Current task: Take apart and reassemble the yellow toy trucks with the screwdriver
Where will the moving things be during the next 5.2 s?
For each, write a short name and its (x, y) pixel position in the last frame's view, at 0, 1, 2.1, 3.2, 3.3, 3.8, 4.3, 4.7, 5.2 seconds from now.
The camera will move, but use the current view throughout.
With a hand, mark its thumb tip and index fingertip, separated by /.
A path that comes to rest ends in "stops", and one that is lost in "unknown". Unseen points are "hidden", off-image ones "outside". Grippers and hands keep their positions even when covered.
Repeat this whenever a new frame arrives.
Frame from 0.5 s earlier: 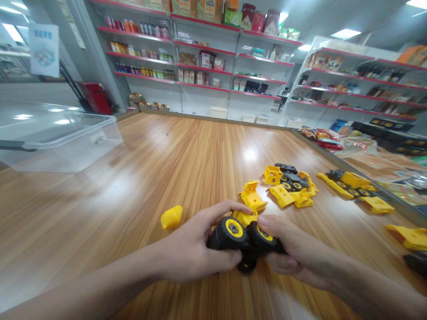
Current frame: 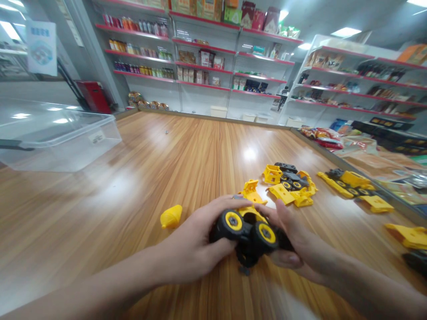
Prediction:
yellow toy truck with grey cab roof: (246, 233) (247, 238) (248, 230) (221, 209) (220, 210) (223, 211) (233, 240) (235, 233) (231, 235)
black screwdriver: (284, 242) (287, 227) (284, 230) (267, 244) (257, 257) (252, 272) (263, 250) (273, 229) (267, 237)
left hand: (238, 239)/(254, 206) (237, 232)/(252, 191) unknown
right hand: (268, 205)/(247, 217) (267, 230)/(263, 197) (255, 255)/(254, 198) (250, 254)/(261, 251) (248, 277)/(246, 263) (250, 277)/(250, 274) (248, 250)/(248, 236) (271, 235)/(255, 214) (257, 240)/(253, 234)

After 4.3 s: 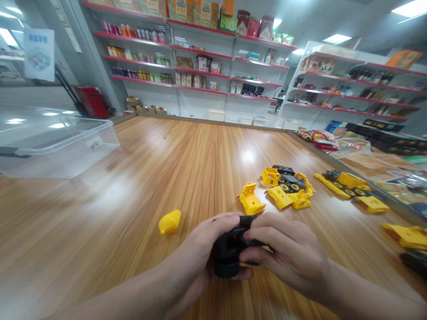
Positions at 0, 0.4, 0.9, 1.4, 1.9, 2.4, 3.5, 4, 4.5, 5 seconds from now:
yellow toy truck with grey cab roof: (232, 245) (234, 238) (230, 239) (231, 238) (231, 239) (231, 239) (233, 240) (232, 240) (223, 211) (228, 216)
black screwdriver: (262, 254) (271, 233) (266, 241) (255, 229) (256, 235) (255, 238) (257, 239) (261, 235) (254, 229) (242, 234)
left hand: (239, 215)/(252, 221) (231, 208)/(248, 213) (237, 209)/(250, 215) (237, 208)/(249, 212) (235, 210)/(249, 214) (234, 211)/(249, 213) (237, 210)/(254, 213) (237, 210)/(254, 211) (235, 218)/(230, 193) (238, 236)/(222, 185)
right hand: (247, 254)/(247, 241) (269, 239)/(253, 218) (256, 244)/(251, 239) (264, 239)/(249, 216) (266, 241)/(253, 226) (266, 246)/(253, 236) (274, 249)/(259, 238) (270, 249)/(254, 243) (247, 239)/(252, 225) (244, 231)/(247, 252)

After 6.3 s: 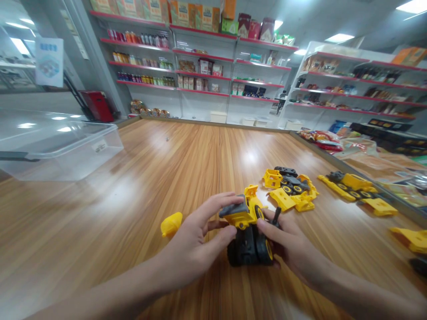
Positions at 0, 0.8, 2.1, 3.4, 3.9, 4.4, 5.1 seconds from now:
yellow toy truck with grey cab roof: (247, 231) (209, 199) (222, 220) (227, 226) (230, 230) (224, 226) (218, 221)
black screwdriver: (276, 219) (277, 217) (274, 226) (254, 234) (258, 235) (255, 240) (251, 263)
yellow truck bed bracket: (252, 196) (252, 202) (241, 208) (246, 214) (251, 215) (244, 212) (232, 202)
small grey screw: hidden (239, 263) (239, 263) (239, 263) (239, 263) (239, 263) (244, 240)
left hand: (232, 231)/(241, 201) (205, 194)/(203, 175) (225, 226)/(224, 205) (232, 239)/(245, 208) (235, 244)/(239, 201) (228, 236)/(237, 220) (230, 230)/(226, 214)
right hand: (256, 220)/(254, 227) (265, 214)/(256, 208) (258, 222)/(248, 218) (250, 228)/(243, 226) (246, 230)/(239, 219) (245, 235)/(234, 221) (252, 257)/(241, 262)

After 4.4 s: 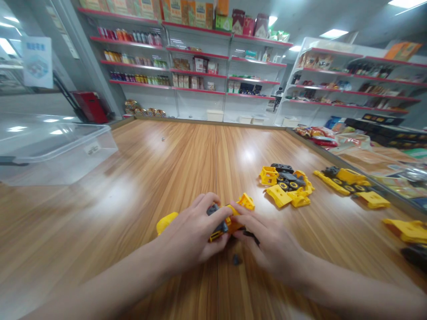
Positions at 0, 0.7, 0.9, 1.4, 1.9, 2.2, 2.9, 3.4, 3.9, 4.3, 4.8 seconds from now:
yellow toy truck with grey cab roof: (221, 224) (214, 219) (224, 229) (229, 232) (224, 225) (226, 226) (222, 221) (222, 223) (222, 224) (220, 221) (222, 225)
black screwdriver: (252, 236) (248, 260) (274, 244) (278, 227) (270, 222) (272, 221) (261, 215) (260, 215) (259, 214) (259, 214) (262, 220)
yellow truck bed bracket: (240, 210) (228, 200) (234, 195) (236, 202) (233, 198) (232, 196) (228, 190) (233, 191) (234, 192) (231, 189) (234, 192)
small grey screw: (236, 260) (240, 237) (241, 231) hidden hidden hidden hidden hidden hidden hidden hidden
left hand: (225, 234)/(233, 218) (227, 228)/(223, 212) (226, 212)/(229, 214) (223, 208)/(238, 219) (219, 203)/(228, 209) (219, 204)/(229, 211) (225, 206)/(227, 207) (231, 232)/(223, 205) (231, 233)/(225, 205) (230, 230)/(223, 203) (234, 235)/(225, 206)
right hand: (242, 233)/(231, 219) (249, 253)/(239, 259) (256, 237)/(243, 234) (255, 225)/(256, 217) (259, 222)/(258, 215) (260, 220)/(261, 217) (260, 221)/(258, 208) (259, 207)/(251, 208) (256, 212)/(249, 207) (254, 216)/(247, 207) (256, 212)/(251, 221)

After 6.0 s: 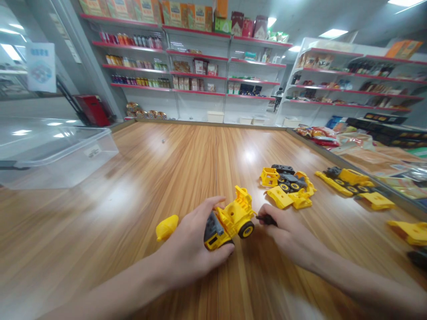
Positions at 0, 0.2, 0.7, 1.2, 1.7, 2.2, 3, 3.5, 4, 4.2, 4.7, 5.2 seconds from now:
yellow toy truck with grey cab roof: (223, 229) (227, 234) (228, 229) (229, 229) (227, 269) (228, 269) (237, 270) (238, 262) (246, 258) (250, 261) (252, 264) (252, 266)
black screwdriver: (267, 220) (273, 220) (270, 230) (269, 228) (267, 229) (273, 224) (279, 233) (278, 221) (275, 219) (275, 220) (272, 223) (273, 223)
yellow mixer drum: (167, 228) (167, 228) (175, 222) (180, 219) (225, 222) (224, 215) (252, 230) (248, 224) (251, 220) (249, 220) (249, 223) (248, 225)
yellow truck bed bracket: (239, 211) (245, 226) (248, 222) (248, 220) (240, 235) (239, 233) (237, 228) (241, 226) (240, 225) (242, 228) (246, 233) (246, 235)
left hand: (228, 245)/(228, 204) (223, 253)/(234, 209) (225, 249)/(219, 191) (188, 221)/(186, 216) (232, 229)/(237, 218) (222, 206)/(227, 201) (246, 286)/(242, 218) (243, 261)/(244, 221) (252, 274)/(247, 220) (251, 279)/(245, 215) (256, 283)/(254, 229) (256, 291)/(252, 222)
right hand: (264, 225)/(261, 227) (261, 229)/(251, 206) (247, 233)/(249, 215) (251, 226)/(247, 204) (246, 232)/(239, 214) (256, 221)/(249, 207) (250, 235)/(251, 229) (256, 212)/(264, 238) (252, 216)/(266, 233) (253, 214)/(264, 236) (246, 229)/(257, 235) (246, 221)/(262, 236)

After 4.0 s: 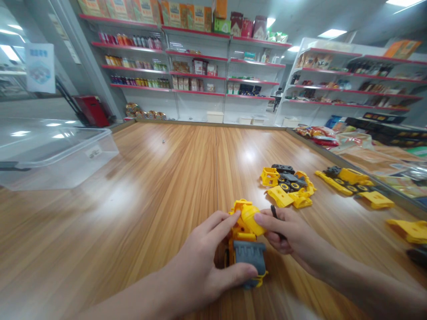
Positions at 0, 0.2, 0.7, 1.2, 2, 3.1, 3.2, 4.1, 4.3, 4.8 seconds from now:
yellow toy truck with grey cab roof: (248, 257) (251, 260) (253, 262) (254, 265) (253, 261) (253, 262) (255, 265) (255, 263) (256, 267) (255, 268)
black screwdriver: (276, 218) (276, 219) (273, 222) (274, 222) (275, 224) (281, 216) (274, 217) (277, 228) (282, 232) (285, 235)
yellow mixer drum: (252, 220) (250, 220) (250, 222) (250, 225) (253, 224) (258, 222) (256, 227) (255, 225) (252, 230) (255, 227)
yellow truck bed bracket: (241, 224) (243, 228) (247, 232) (247, 234) (248, 233) (246, 229) (245, 232) (246, 233) (250, 241) (250, 242)
left hand: (253, 272)/(248, 219) (252, 278)/(246, 215) (258, 282)/(255, 228) (258, 289)/(253, 221) (251, 280)/(252, 222) (249, 281)/(247, 217) (253, 284)/(251, 220) (257, 285)/(258, 222) (256, 289)/(256, 224) (254, 288)/(262, 223)
right hand: (253, 215)/(267, 232) (254, 213)/(265, 235) (247, 228)/(258, 234) (247, 220)/(263, 235) (249, 222)/(266, 237) (255, 211)/(271, 237) (253, 213)/(266, 240) (255, 222)/(264, 242) (259, 227)/(272, 245) (254, 234)/(271, 242)

